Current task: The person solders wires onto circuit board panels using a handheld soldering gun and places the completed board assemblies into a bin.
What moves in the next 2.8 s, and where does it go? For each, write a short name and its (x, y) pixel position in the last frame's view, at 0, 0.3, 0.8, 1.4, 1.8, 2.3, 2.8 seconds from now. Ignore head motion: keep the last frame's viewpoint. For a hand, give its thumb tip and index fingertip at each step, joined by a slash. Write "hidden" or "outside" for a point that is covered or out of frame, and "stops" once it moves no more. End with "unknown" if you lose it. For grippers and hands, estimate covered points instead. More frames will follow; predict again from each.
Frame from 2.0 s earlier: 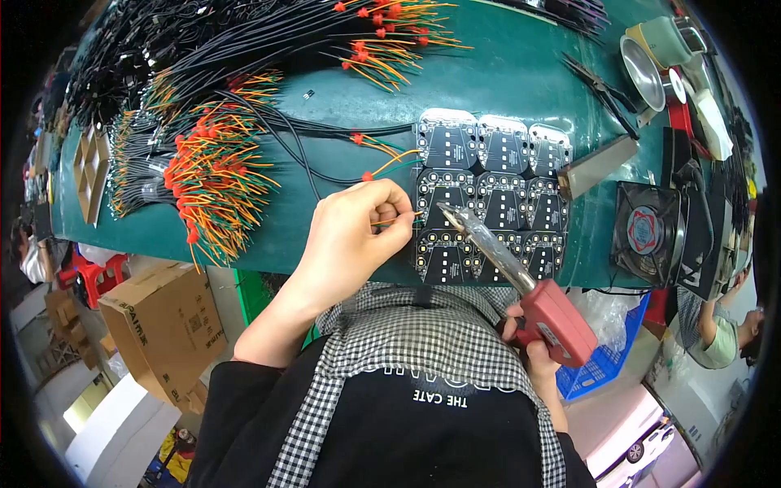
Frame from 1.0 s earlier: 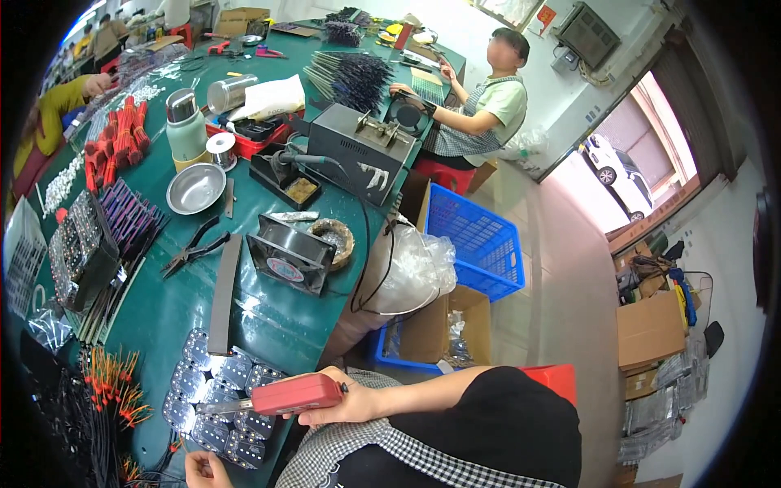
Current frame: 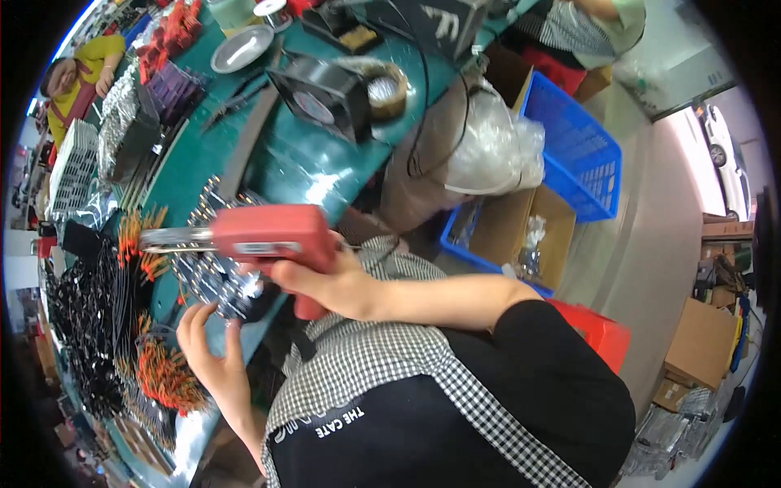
red soldering gun: (259, 235) (259, 293) (195, 310) (202, 322) (188, 348) (182, 315) (185, 298)
blue spray can with pink cap: hidden hidden hidden hidden hidden (556, 217) (644, 91)
left hand: (229, 328)/(212, 312) (330, 332)/(295, 295) (261, 324)/(246, 317) (255, 335)/(246, 333) (251, 347)/(229, 340) (248, 331)/(230, 322) (239, 317)/(211, 302)
right hand: (273, 273)/(255, 254) (295, 355)/(243, 305) (364, 187)/(362, 168) (354, 174)/(349, 158) (373, 201)/(375, 185) (595, 207)/(606, 167) (669, 65)/(700, 76)

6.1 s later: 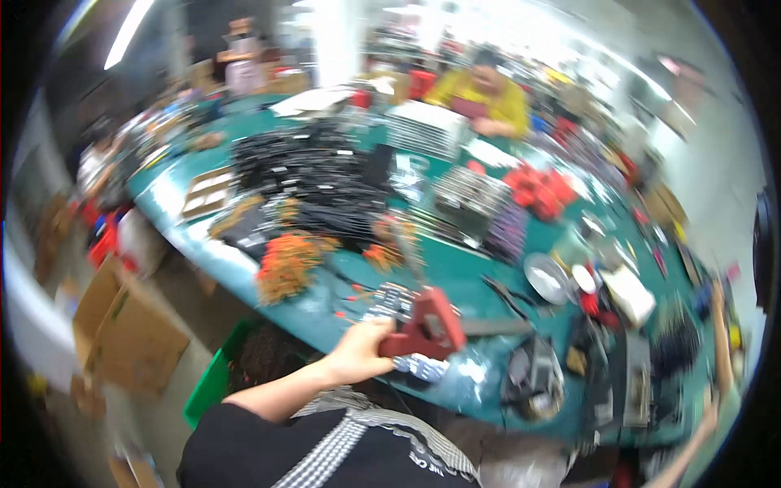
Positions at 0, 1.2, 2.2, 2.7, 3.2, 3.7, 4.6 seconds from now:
red soldering gun: (430, 317) (509, 408) (435, 417) (440, 433) (441, 418) (465, 402) (470, 410)
left hand: (389, 361)/(386, 343) (390, 408)/(395, 387) (367, 324)/(366, 320) (364, 328)/(363, 325) (364, 327)/(364, 324) (367, 287)/(371, 283) (365, 283)/(364, 281)
right hand: (717, 398)/(711, 406) (496, 441)/(502, 410) (399, 421)/(419, 411) (397, 442)/(414, 426) (399, 425)/(422, 416) (437, 412)/(452, 406) (438, 420)/(460, 407)

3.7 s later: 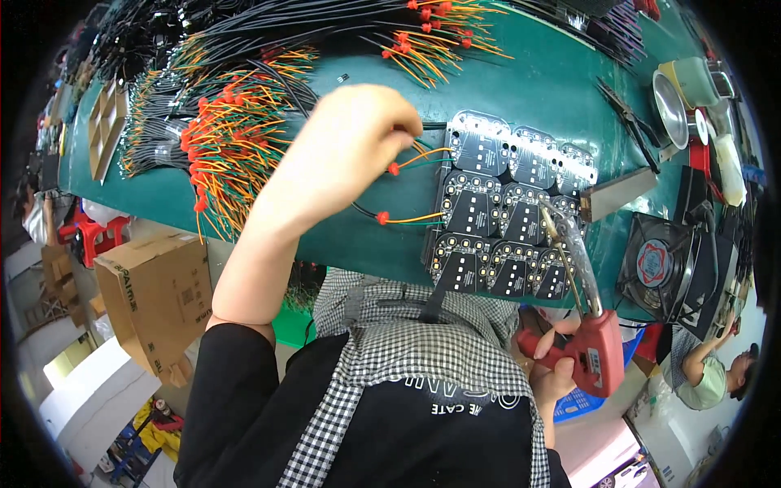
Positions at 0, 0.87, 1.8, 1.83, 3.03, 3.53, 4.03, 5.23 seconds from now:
red soldering gun: (597, 335) (600, 347) (597, 345) (596, 347) (534, 367) (540, 373) stops
black cable with red plug and orange-green leads: (430, 126) (408, 111) (368, 166) (375, 184) (369, 242) (374, 244) (378, 244) (375, 229)
left hand: (407, 133)/(411, 119) (400, 126)/(397, 120) (437, 231)/(461, 221) (431, 247)/(457, 236) (405, 287)/(429, 273) (419, 282)/(433, 275) (418, 294)/(434, 282) (422, 294)/(433, 283)
right hand: (569, 368)/(572, 318) (566, 372)/(583, 325) (573, 373)/(565, 325) (570, 377)/(561, 329) (492, 391)/(511, 352) (496, 395)/(522, 354) (497, 396)/(513, 357) (497, 390)/(520, 353)

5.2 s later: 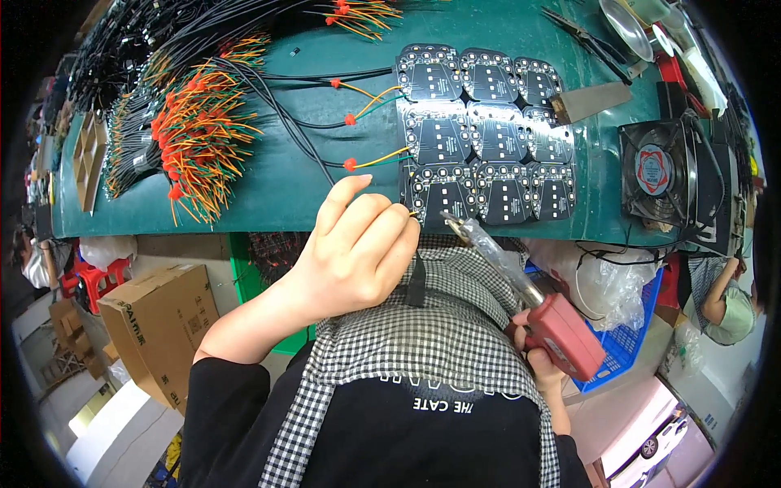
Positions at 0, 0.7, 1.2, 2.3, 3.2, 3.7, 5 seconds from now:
red soldering gun: (555, 322) (601, 296) (612, 306) (552, 323) (579, 320) (565, 323) (619, 290)
black cable with red plug and orange-green leads: (330, 181) (327, 199) stops
black cable with red plug and orange-green leads: (301, 78) (337, 85) (384, 30) (339, 201) (348, 195) (343, 197) (351, 203)
left hand: (394, 243)/(401, 226) (342, 99)/(351, 80) (376, 94)/(381, 76) (438, 225)/(432, 219) (444, 215)/(446, 205) (437, 221)/(439, 216) (337, 76)/(353, 62)
right hand: (511, 353)/(529, 308) (581, 332)/(575, 282) (592, 344)/(579, 292) (515, 355)/(529, 310) (538, 350)/(546, 309) (520, 354)/(539, 313) (604, 326)/(592, 278)

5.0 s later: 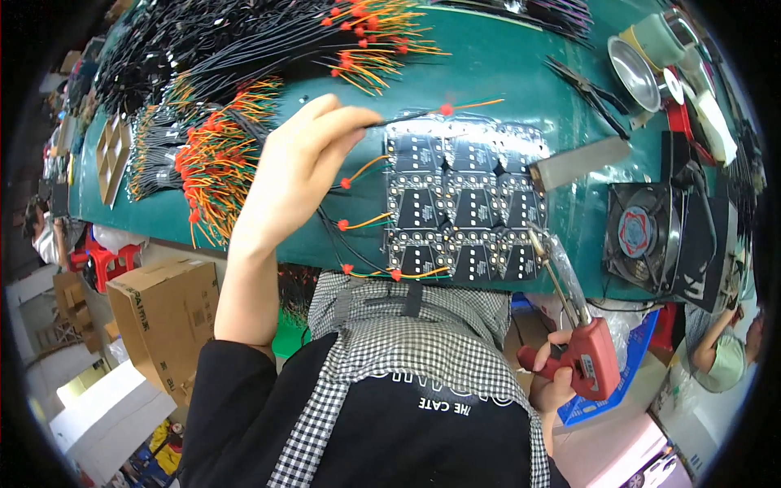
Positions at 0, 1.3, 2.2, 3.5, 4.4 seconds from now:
red soldering gun: (589, 344) (567, 340) (543, 355) (542, 358) (587, 338)
black cable with red plug and orange-green leads: (378, 123) (344, 216) (343, 222) (361, 232) (363, 237)
left hand: (352, 137)/(368, 124) (410, 239)/(432, 221) (411, 250)/(436, 226) (415, 263)/(443, 238) (363, 91)/(370, 77)
right hand: (567, 376)/(568, 329) (542, 377)/(539, 323) (498, 382)/(523, 338) (500, 383)/(525, 344) (561, 372)/(562, 322)

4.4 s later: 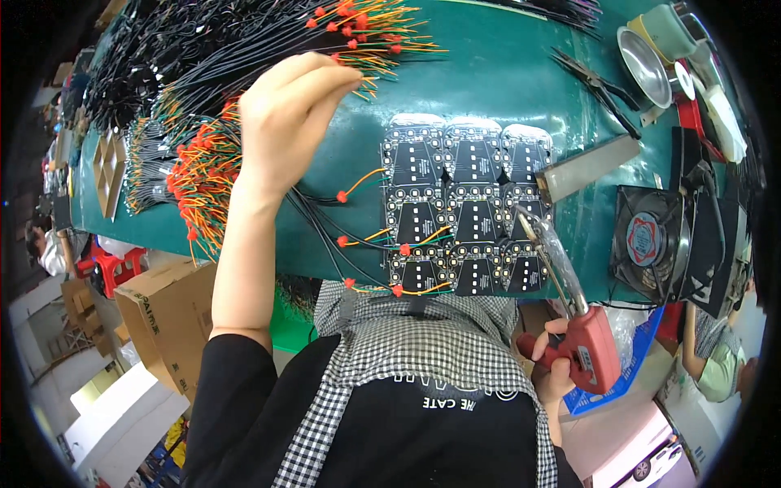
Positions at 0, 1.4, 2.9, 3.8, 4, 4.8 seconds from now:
red soldering gun: (588, 334) (585, 316) (558, 313) (563, 312) (560, 314) (594, 313)
black cable with red plug and orange-green leads: (330, 76) (354, 181) (355, 203) (352, 205) (351, 205) (354, 198)
black cable with red plug and orange-green leads: hidden (326, 83) (326, 83) (326, 83) (326, 83) (345, 95)
left hand: (348, 90)/(354, 75) (412, 178)/(412, 166) (421, 183)/(424, 173) (428, 190)/(428, 183) (425, 191)/(429, 183) (380, 118)/(381, 106)
right hand: (561, 370)/(563, 317) (556, 351)/(560, 292) (509, 336)/(532, 298) (536, 342)/(538, 298) (528, 341)/(536, 303) (564, 350)/(568, 294)

